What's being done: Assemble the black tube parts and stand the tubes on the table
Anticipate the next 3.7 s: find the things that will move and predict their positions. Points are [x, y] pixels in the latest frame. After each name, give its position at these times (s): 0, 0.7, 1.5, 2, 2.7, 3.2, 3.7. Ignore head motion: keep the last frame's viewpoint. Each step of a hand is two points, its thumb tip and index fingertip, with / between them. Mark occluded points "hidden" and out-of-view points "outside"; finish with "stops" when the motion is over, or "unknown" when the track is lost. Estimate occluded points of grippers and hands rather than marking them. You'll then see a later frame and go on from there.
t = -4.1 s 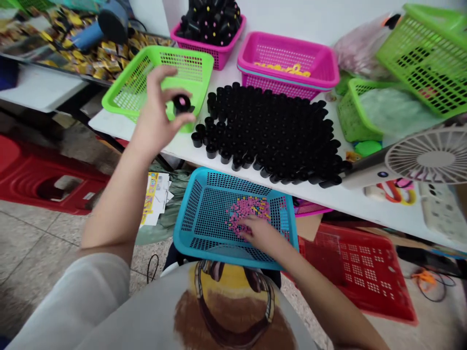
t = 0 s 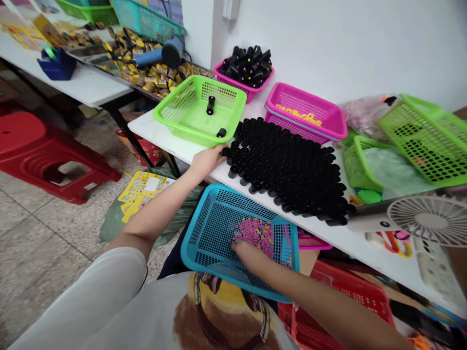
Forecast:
black tube: [225, 153] [220, 169] [219, 168] [221, 168] [217, 167] [202, 121] [202, 121]
black tube: hidden hidden hidden hidden hidden [231, 160] [220, 173]
left hand: [224, 159]/[225, 149] [217, 176]/[219, 165] [217, 178]/[220, 159] [216, 179]/[218, 156] [217, 171]/[220, 160] [234, 180]/[231, 158] [217, 180]/[223, 161]
right hand: [242, 252]/[233, 257] [230, 227]/[226, 229] [219, 161]/[217, 163] [206, 158]/[209, 154] [230, 237]/[229, 240] [241, 251]/[231, 253] [223, 181]/[237, 189]

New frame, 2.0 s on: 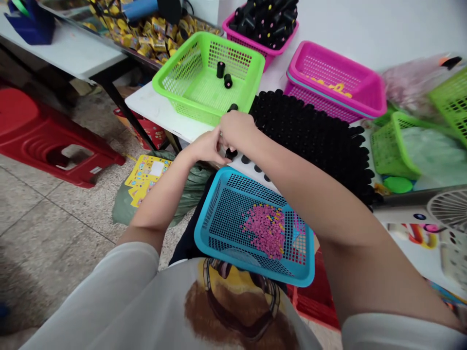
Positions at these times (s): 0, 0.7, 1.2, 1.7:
black tube: [231, 153] [230, 151] [212, 94] [212, 94]
black tube: hidden hidden [245, 143] [232, 158]
left hand: [228, 164]/[230, 138] [231, 157]/[235, 143] [248, 166]/[245, 141] [230, 166]/[236, 145]
right hand: [216, 140]/[219, 136] [243, 227]/[243, 229] [252, 237]/[242, 240] [239, 168]/[253, 176]

